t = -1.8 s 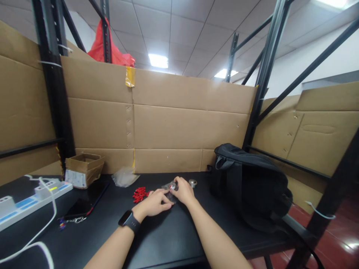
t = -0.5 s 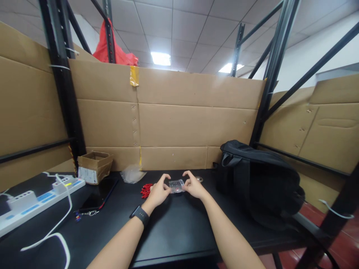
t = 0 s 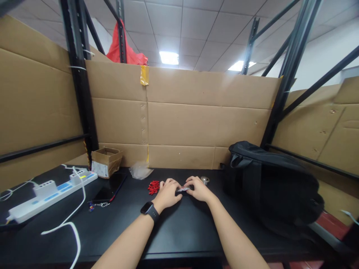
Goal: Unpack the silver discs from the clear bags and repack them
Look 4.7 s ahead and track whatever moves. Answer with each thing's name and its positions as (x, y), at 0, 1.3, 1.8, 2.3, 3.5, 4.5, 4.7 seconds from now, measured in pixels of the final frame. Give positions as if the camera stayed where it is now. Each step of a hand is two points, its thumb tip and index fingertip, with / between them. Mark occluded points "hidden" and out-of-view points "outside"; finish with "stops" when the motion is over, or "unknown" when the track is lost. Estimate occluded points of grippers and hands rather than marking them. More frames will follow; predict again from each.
clear bag with silver disc: (183, 190) (161, 171) stops
silver disc: (205, 180) (205, 180) (205, 180) (205, 179) (177, 180) stops
left hand: (181, 196)/(182, 191) (137, 168)/(138, 166) (162, 187)/(161, 187) (169, 181)/(168, 184) (175, 178)/(177, 180) stops
right hand: (188, 191)/(184, 189) (165, 173)/(168, 170) (200, 177)/(199, 171) (203, 182)/(202, 177) (175, 187)/(177, 175) (177, 183)/(177, 179) (178, 182)/(177, 181)

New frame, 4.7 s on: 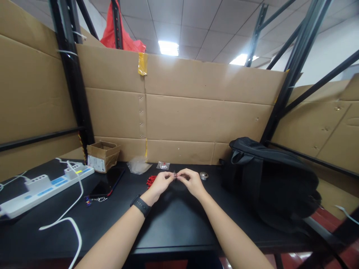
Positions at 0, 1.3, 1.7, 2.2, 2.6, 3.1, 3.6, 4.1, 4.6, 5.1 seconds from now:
silver disc: (176, 176) (184, 183) stops
silver disc: (204, 176) (203, 174) (203, 175) (203, 175) (185, 169) (173, 175) stops
small red peg: (175, 176) (185, 180) (185, 180) (185, 180) (185, 180) hidden hidden hidden hidden hidden
small red peg: hidden hidden hidden (163, 173) (171, 174) (171, 174) (171, 174) (171, 175) (172, 175) hidden
left hand: (178, 175)/(178, 177) (154, 179)/(156, 178) (159, 183)/(158, 184) (164, 173)/(163, 174) (173, 175)/(172, 173) (175, 176)/(174, 176) (175, 176)/(175, 176) stops
right hand: (177, 177)/(177, 177) (200, 175)/(200, 172) (202, 176)/(202, 174) (204, 175)/(203, 172) (186, 173)/(186, 165) (175, 182)/(176, 172) stops

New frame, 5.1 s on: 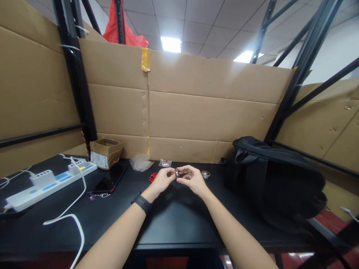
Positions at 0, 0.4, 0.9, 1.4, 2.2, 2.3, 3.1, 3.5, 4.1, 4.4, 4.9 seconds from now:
left hand: (180, 175)/(179, 176) (177, 174)/(177, 173) (177, 174)/(176, 169) (178, 173)/(176, 167) (181, 173)/(180, 172) (181, 173)/(181, 172) (181, 173)/(181, 172) (179, 173)/(179, 173) (179, 174)/(179, 177) stops
right hand: (178, 181)/(179, 170) (178, 177)/(180, 172) (179, 181)/(181, 172) (180, 176)/(178, 174) (181, 176)/(180, 167) (180, 176)/(180, 166) (180, 176)/(179, 168) (180, 174)/(180, 174) (181, 174)/(178, 175) (182, 174)/(179, 175) (182, 178)/(180, 178)

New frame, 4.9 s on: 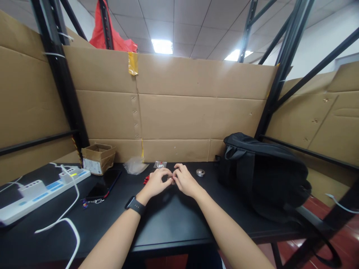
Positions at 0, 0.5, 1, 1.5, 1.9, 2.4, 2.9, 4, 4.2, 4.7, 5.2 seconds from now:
silver disc: hidden hidden (180, 179) (180, 177) (180, 175) (176, 171) (173, 173) (178, 170) (180, 168) (186, 164) (179, 169)
silver disc: (172, 179) (173, 183) (172, 183) (171, 181) (170, 175) (170, 172) (172, 173) (177, 170) (179, 168) (185, 164) (178, 169)
small clear plastic bag: hidden hidden hidden hidden hidden hidden (134, 164) (133, 164) (133, 159) (175, 178) (175, 179)
small red peg: hidden hidden (181, 177) (182, 175) (181, 173) (179, 169) (176, 173) (182, 169) (183, 168) (189, 165) (182, 169)
small red peg: (171, 177) (173, 178) (170, 181) (170, 179) (168, 172) (168, 170) (169, 173) (174, 170) (175, 169) (182, 165) (175, 170)
left hand: (172, 179)/(173, 178) (173, 180)/(172, 181) (171, 181)/(171, 183) (171, 179)/(171, 179) (169, 173)/(170, 173) (169, 171)/(169, 172) (173, 173)/(172, 173) (149, 166)/(149, 168) (144, 161)/(144, 157) (174, 187)/(181, 175) (173, 176)/(173, 165)
right hand: (176, 178)/(173, 178) (178, 175)/(175, 176) (182, 179)/(182, 178) (182, 175)/(181, 176) (181, 172)/(181, 174) (179, 169)/(179, 170) (174, 172)/(175, 171) (177, 174)/(178, 166) (178, 173)/(180, 164) (184, 169)/(186, 161) (178, 176)/(180, 166)

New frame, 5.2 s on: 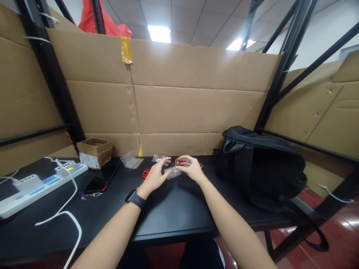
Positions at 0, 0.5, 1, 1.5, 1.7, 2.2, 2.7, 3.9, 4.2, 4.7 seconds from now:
silver disc: (177, 162) (176, 161) (181, 170) (180, 175) (180, 175) (179, 173) (176, 173) (173, 170) stops
silver disc: (176, 162) (175, 161) (180, 170) (179, 175) (179, 175) (178, 173) (176, 173) (171, 170) stops
left hand: (172, 169)/(172, 159) (168, 167)/(171, 163) (175, 179)/(177, 182) (173, 176)/(177, 178) (172, 176)/(176, 181) (172, 177)/(174, 180) (172, 176)/(176, 169) (171, 179)/(174, 166) (165, 172)/(173, 167) (168, 171)/(169, 172)
right hand: (176, 169)/(179, 160) (175, 167)/(177, 160) (180, 173)/(181, 168) (180, 181)/(180, 176) (180, 181)/(181, 176) (176, 181)/(180, 177) (180, 177)/(177, 178) (173, 171)/(175, 163) (180, 166)/(178, 164) (180, 174)/(177, 169)

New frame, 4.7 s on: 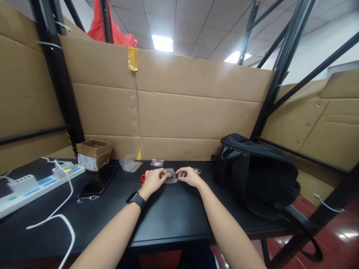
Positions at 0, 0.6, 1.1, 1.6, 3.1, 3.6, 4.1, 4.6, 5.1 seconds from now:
silver disc: (170, 175) (171, 175) (172, 176) (172, 176) (172, 178) (171, 172) (168, 166) (160, 160) (162, 160)
silver disc: (170, 175) (170, 175) (172, 176) (172, 176) hidden hidden hidden hidden (162, 160)
small clear plastic bag: (171, 176) (170, 178) (171, 178) (172, 177) (172, 179) (171, 175) (168, 166) (160, 160) (163, 160)
small clear plastic bag: hidden hidden hidden hidden (172, 187) (172, 185) (173, 183) (172, 182) (169, 177)
left hand: (167, 175)/(167, 177) (166, 184)/(168, 174) (166, 184)/(170, 172) (169, 179)/(170, 178) (171, 183)/(172, 176) (171, 183)/(170, 168) (170, 183)/(171, 175) (170, 181)/(171, 179) (168, 177)/(169, 177)
right hand: (179, 179)/(175, 174) (173, 180)/(171, 173) (177, 174)/(174, 172) (178, 178)/(176, 172) (176, 183)/(175, 178) (176, 173)/(172, 172) (172, 168)/(171, 166) (166, 162)/(164, 161) (182, 160)/(179, 159)

